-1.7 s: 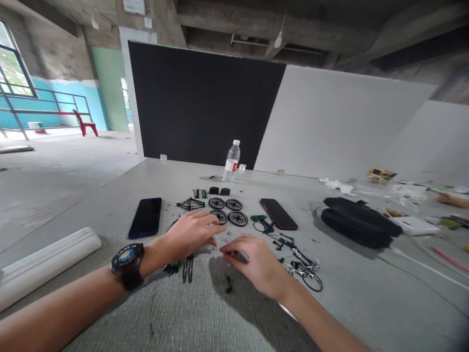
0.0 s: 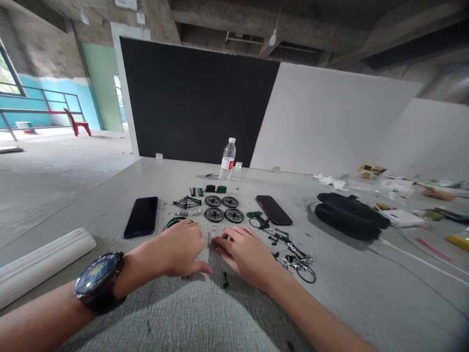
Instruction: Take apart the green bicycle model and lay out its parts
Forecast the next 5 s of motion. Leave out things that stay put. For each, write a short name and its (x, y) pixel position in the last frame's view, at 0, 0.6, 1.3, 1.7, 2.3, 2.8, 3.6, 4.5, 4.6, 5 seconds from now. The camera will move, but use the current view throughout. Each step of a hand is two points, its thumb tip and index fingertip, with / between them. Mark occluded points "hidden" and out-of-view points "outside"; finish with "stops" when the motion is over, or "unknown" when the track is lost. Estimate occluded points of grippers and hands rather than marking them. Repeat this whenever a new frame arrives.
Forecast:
right hand: (219, 249)/(214, 243) (218, 251)/(214, 245) (216, 251)/(211, 244) (216, 251)/(211, 244) (267, 228)/(267, 234) (268, 248)/(270, 250) (282, 241)/(288, 248) (275, 230)/(273, 234) (264, 224)/(256, 220) (229, 246)/(223, 250)

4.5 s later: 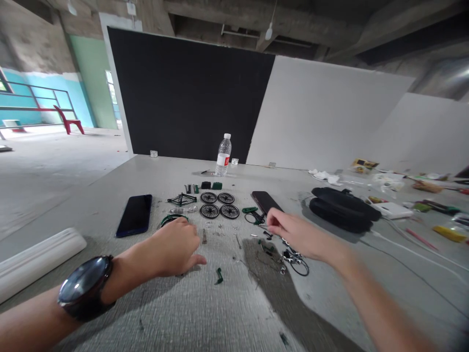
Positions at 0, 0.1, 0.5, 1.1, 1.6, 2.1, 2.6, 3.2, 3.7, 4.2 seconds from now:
right hand: (270, 226)/(269, 229) (259, 220)/(251, 216) (224, 242)/(218, 247) (230, 249)/(214, 248) (227, 249)/(210, 242) (223, 246)/(205, 236) stops

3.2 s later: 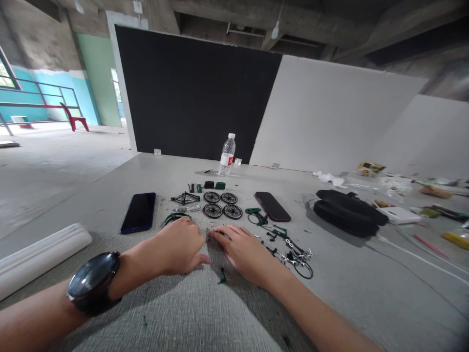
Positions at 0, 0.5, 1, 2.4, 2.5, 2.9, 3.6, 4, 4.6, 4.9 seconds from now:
thin silver metal rod: hidden hidden hidden (270, 234) (266, 230) (242, 237) (225, 240) (220, 242) (214, 239) (214, 239)
right hand: (225, 247)/(208, 235) (225, 247)/(208, 234) (224, 246)/(207, 233) (273, 243)/(279, 248) (271, 237)/(278, 242) (250, 229)/(244, 234) (229, 243)/(227, 248) (228, 247)/(221, 248) (222, 247)/(214, 243) (223, 245)/(216, 243)

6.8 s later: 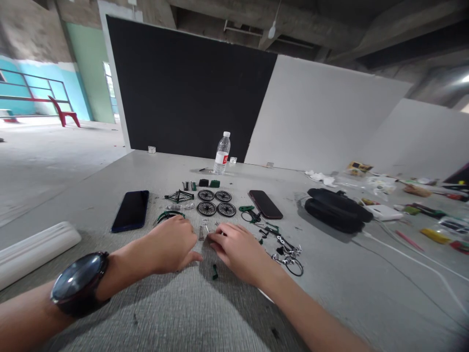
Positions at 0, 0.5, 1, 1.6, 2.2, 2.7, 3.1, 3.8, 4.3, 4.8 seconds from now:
left hand: (200, 259)/(187, 248) (200, 258)/(190, 247) (200, 258)/(190, 246) (200, 257)/(190, 247) (199, 256)/(190, 245) (199, 257)/(188, 247) (199, 257)/(188, 249) (209, 250)/(195, 247) (263, 241)/(262, 249) (258, 238)/(263, 244)
right hand: (214, 243)/(210, 242) (213, 243)/(208, 240) (212, 244)/(206, 239) (211, 243)/(206, 239) (212, 243)/(206, 238) (211, 244)/(204, 238) (217, 238)/(208, 232) (273, 234)/(276, 237) (275, 226)/(273, 230) (277, 224)/(272, 229)

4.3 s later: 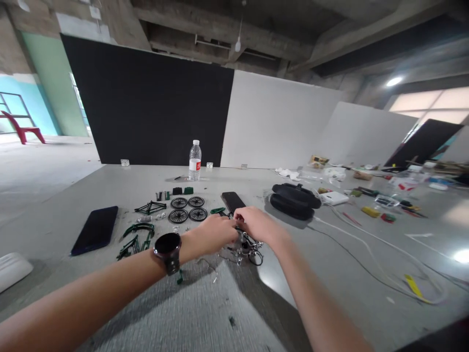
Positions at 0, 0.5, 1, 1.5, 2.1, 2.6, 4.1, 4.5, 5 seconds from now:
small silver bicycle part: (239, 229) (239, 226) (206, 216) (186, 224) (177, 235) (174, 241) (172, 232) (174, 237) (174, 238)
left hand: (228, 237)/(227, 244) (223, 235)/(228, 240) (182, 229)/(198, 224) (173, 226)/(176, 227) (165, 233)/(166, 234) (166, 235)/(164, 237) (166, 233)/(163, 237) (163, 234)/(161, 239) (160, 241)/(158, 246)
right hand: (239, 221)/(237, 226) (239, 220)/(235, 225) (207, 224)/(204, 225) (194, 232)/(189, 227) (186, 231)/(185, 233) (181, 236)/(177, 238) (177, 229)/(174, 233) (178, 230)/(175, 233) (179, 237)/(179, 234)

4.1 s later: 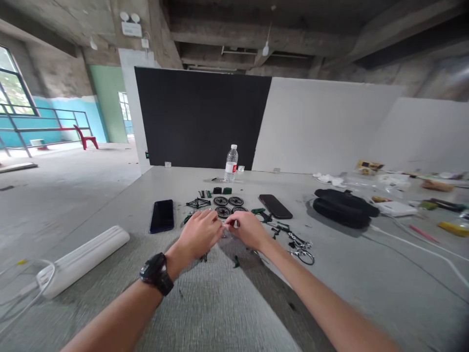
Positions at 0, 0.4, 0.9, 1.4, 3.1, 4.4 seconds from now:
left hand: (222, 227)/(218, 230) (219, 228)/(215, 232) (215, 233)/(213, 238) stops

